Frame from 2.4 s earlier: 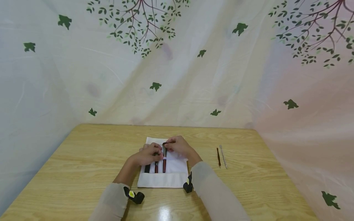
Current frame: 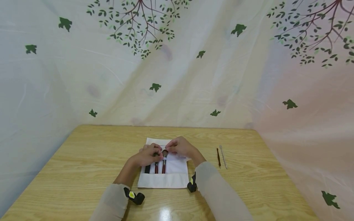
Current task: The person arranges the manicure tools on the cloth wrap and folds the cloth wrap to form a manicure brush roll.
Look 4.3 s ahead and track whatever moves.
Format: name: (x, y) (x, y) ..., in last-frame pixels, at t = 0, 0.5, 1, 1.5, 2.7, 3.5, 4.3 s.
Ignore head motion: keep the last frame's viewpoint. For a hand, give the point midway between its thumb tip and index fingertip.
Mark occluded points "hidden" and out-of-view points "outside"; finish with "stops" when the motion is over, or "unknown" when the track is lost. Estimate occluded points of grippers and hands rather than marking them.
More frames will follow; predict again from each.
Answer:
thin red manicure tool: (218, 157) (218, 157) (218, 157) (218, 157) (217, 157) (211, 159) (207, 158)
left hand: (162, 158) (163, 158) (163, 158) (163, 156) (172, 159) stops
right hand: (167, 149) (176, 143) (192, 139) (208, 143) (214, 154) (208, 155) (205, 156)

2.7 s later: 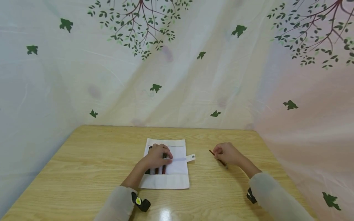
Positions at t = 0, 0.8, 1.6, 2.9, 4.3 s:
thin red manicure tool: (217, 158) (212, 160) (208, 158) (199, 141) (174, 144)
right hand: (214, 155) (208, 156) (205, 157) (198, 138) (175, 137)

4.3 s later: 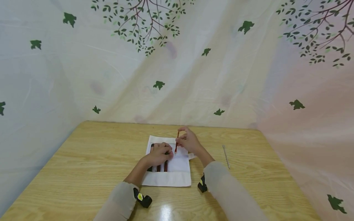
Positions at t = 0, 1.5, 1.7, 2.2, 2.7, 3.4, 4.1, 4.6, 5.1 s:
thin red manicure tool: (177, 142) (175, 149) (175, 153) (175, 158) (175, 161) (175, 163) (174, 166) stops
right hand: (177, 135) (176, 141) (176, 143) (176, 147) (175, 149) (176, 150) (194, 142) (213, 142) (226, 147)

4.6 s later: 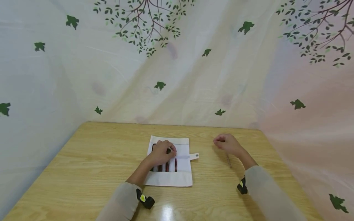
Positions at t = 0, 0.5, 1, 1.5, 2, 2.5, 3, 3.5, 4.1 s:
silver metal cuticle pusher: (228, 160) (228, 160) (228, 158) (228, 157) (225, 151) (222, 149) (216, 141) (202, 139) (187, 138)
right hand: (214, 142) (227, 147) (225, 148) (226, 149) (226, 148) (220, 147) (214, 139) (198, 132) (185, 131)

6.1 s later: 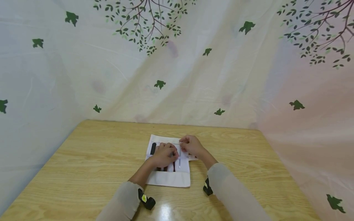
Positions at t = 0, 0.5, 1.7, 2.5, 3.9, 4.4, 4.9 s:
red-handled makeup brush: (165, 169) (165, 169) (165, 169) (165, 169) (165, 169) (165, 169) (171, 160)
left hand: (178, 158) (178, 158) (178, 158) (178, 158) (165, 140) stops
right hand: (180, 143) (181, 145) (181, 150) (183, 147) (175, 163) (173, 176) (176, 176)

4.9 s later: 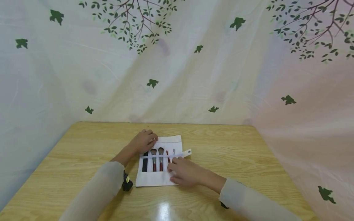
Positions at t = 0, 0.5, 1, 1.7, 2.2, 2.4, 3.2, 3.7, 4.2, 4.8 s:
red-handled makeup brush: (161, 160) (165, 161) (167, 160) (167, 162) (175, 160) (175, 160) (175, 160) (178, 160) stops
thin red manicure tool: (168, 159) (173, 157) (174, 157) (173, 157) (178, 154) stops
white cloth wrap: (161, 161) (165, 162) (166, 163) (167, 163) (175, 161) stops
left hand: (157, 141) (153, 144) (154, 147) (157, 151) (159, 158) (158, 158) (162, 156) (161, 164) (161, 164) (160, 172)
right hand: (170, 175) (181, 170) (177, 170) (176, 171) (186, 166) (187, 165) (184, 172) (192, 166) (192, 167) (196, 176)

